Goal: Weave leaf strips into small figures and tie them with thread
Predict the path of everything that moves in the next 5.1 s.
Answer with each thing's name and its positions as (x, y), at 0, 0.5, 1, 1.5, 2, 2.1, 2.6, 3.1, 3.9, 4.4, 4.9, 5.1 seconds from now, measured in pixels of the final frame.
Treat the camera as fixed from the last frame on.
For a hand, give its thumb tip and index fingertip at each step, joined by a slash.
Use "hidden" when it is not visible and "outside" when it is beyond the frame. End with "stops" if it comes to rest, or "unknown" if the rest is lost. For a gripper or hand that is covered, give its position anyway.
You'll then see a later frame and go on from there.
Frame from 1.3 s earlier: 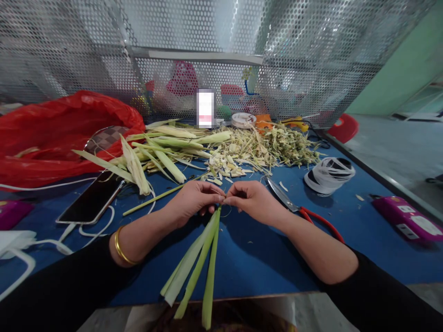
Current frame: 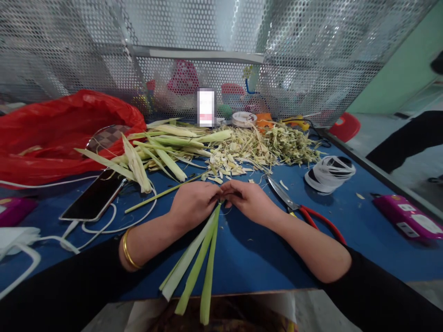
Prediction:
left hand: (218, 196)/(218, 198) (218, 196)/(220, 198) (214, 195)/(214, 199) (212, 195)/(212, 201) (219, 186)/(216, 189) (220, 187)/(216, 190) (222, 195)/(218, 198) (225, 194)/(218, 200) (226, 203)/(225, 203) (227, 195)/(222, 197) (224, 195)/(222, 194) (224, 196)/(222, 193)
right hand: (229, 198)/(220, 196) (227, 197)/(227, 201) (238, 205)/(235, 211) (223, 212)/(229, 216) (224, 197)/(228, 202) (224, 198)/(228, 202) (224, 207)/(230, 211) (225, 198)/(227, 204) (224, 195)/(224, 198) (229, 196)/(226, 199) (228, 199)/(228, 203) (227, 193)/(227, 193)

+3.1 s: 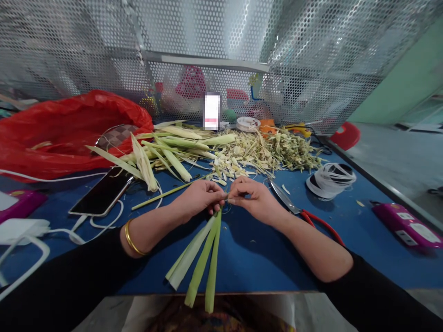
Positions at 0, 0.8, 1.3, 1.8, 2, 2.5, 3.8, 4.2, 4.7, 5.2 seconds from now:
left hand: (229, 195)/(223, 201) (231, 204)/(229, 204) (231, 196)/(227, 198) (229, 196)/(226, 195) (229, 197)/(226, 194) (222, 196)/(226, 197) (223, 191)/(231, 193) (228, 196)/(229, 199) (219, 192)/(217, 197) (219, 191)/(216, 196)
right hand: (229, 199)/(232, 205) (228, 196)/(228, 199) (233, 198)/(230, 200) (232, 201)/(232, 204) (232, 194)/(231, 195) (230, 199)/(226, 196) (232, 197)/(230, 200) (233, 198)/(230, 201) (241, 199)/(235, 203) (229, 202)/(229, 208)

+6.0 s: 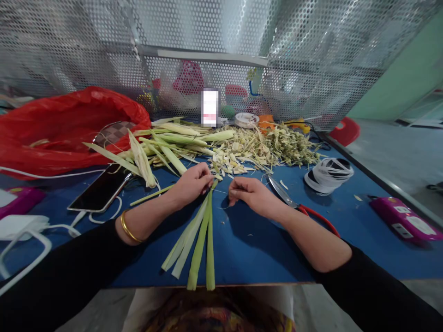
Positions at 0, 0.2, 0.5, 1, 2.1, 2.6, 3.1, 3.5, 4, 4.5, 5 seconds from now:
bundle of green leaf strips: (201, 227) (205, 229) (206, 229) (205, 231) (199, 210) (190, 198) (183, 186) (184, 183) (188, 164) (192, 163) (193, 160)
scissors with red and yellow handles: (296, 206) (296, 206) (296, 206) (296, 206) (296, 206) (291, 208) (292, 208) (301, 208) (229, 212) (223, 204) (223, 192)
left hand: (217, 179)/(211, 182) (222, 179)/(214, 183) (224, 180)/(216, 185) (224, 178)/(219, 183) (232, 170)/(225, 177) (220, 161)/(211, 163) (211, 158)/(208, 158) (206, 157)/(206, 157) (202, 154)/(204, 155) (201, 161)/(205, 161) (205, 158)/(205, 161)
right hand: (231, 193)/(233, 196) (227, 192)/(227, 191) (228, 195)/(233, 200) (223, 194)/(230, 200) (234, 187)/(232, 194) (294, 213)/(292, 205) (304, 221)/(303, 198) (299, 231)/(288, 205) (267, 202)/(220, 213) (250, 193)/(209, 203) (236, 189)/(214, 194)

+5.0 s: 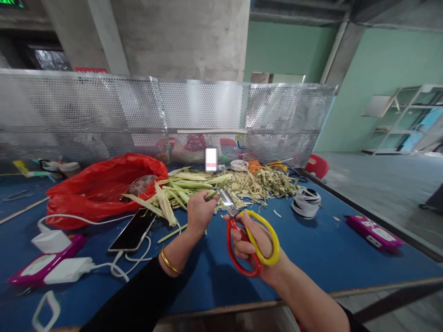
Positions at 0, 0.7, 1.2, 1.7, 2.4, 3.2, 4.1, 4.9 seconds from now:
bundle of green leaf strips: (210, 198) (221, 223) (235, 227) (230, 223) (223, 246) (227, 241) (220, 229) (240, 237)
scissors with red and yellow handles: (236, 215) (264, 215) stops
left hand: (218, 197)/(217, 198) (221, 193)/(224, 191) (220, 192)/(224, 189) (223, 198)/(226, 201) (241, 215)/(244, 222) (224, 202)/(226, 206) (221, 200)/(225, 199) (225, 197)/(236, 208)
right hand: (243, 212)/(230, 219) (227, 210)/(229, 216) (228, 210)/(230, 219) (232, 209)/(227, 206) (236, 202)/(235, 201) (227, 221)/(232, 229) (238, 211)/(237, 213) (242, 223)/(234, 231)

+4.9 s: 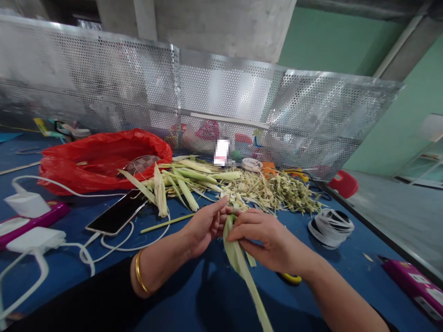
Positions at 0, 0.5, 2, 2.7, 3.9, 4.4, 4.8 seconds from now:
bundle of green leaf strips: (237, 254) (232, 257) (224, 228) (222, 234) (210, 246) (210, 238) (240, 215)
left hand: (227, 197)/(238, 214) (225, 197)/(237, 209) (224, 198)/(230, 196) (225, 198)/(231, 199) (233, 211)/(237, 220) (228, 206)/(233, 211) (234, 209)/(240, 215)
right hand: (242, 237)/(230, 246) (243, 247)/(231, 247) (223, 231)/(226, 243) (214, 232)/(213, 263) (223, 254)/(216, 250) (217, 255)/(206, 245) (247, 209)/(246, 210)

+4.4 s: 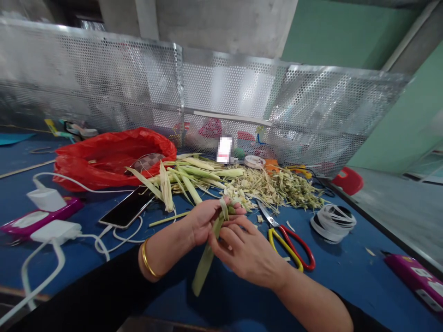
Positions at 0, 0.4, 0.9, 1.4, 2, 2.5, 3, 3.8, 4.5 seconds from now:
bundle of green leaf strips: (215, 231) (243, 210) (241, 207) (242, 207) (233, 203) (235, 215) (241, 212) (239, 207) (241, 212)
left hand: (231, 201)/(236, 205) (237, 203)/(242, 210) (237, 201)/(242, 205) (239, 205)/(245, 207) (234, 196)/(233, 193) (242, 203)/(234, 207) (247, 224)/(247, 228) (240, 204)/(233, 204) (240, 205)/(232, 208)
right hand: (221, 246)/(210, 237) (250, 204)/(249, 205) (242, 202)/(240, 206) (242, 202)/(242, 209) (236, 210)/(238, 212) (237, 219)/(227, 219) (246, 206)/(251, 217) (249, 200)/(248, 202) (258, 200)/(262, 212)

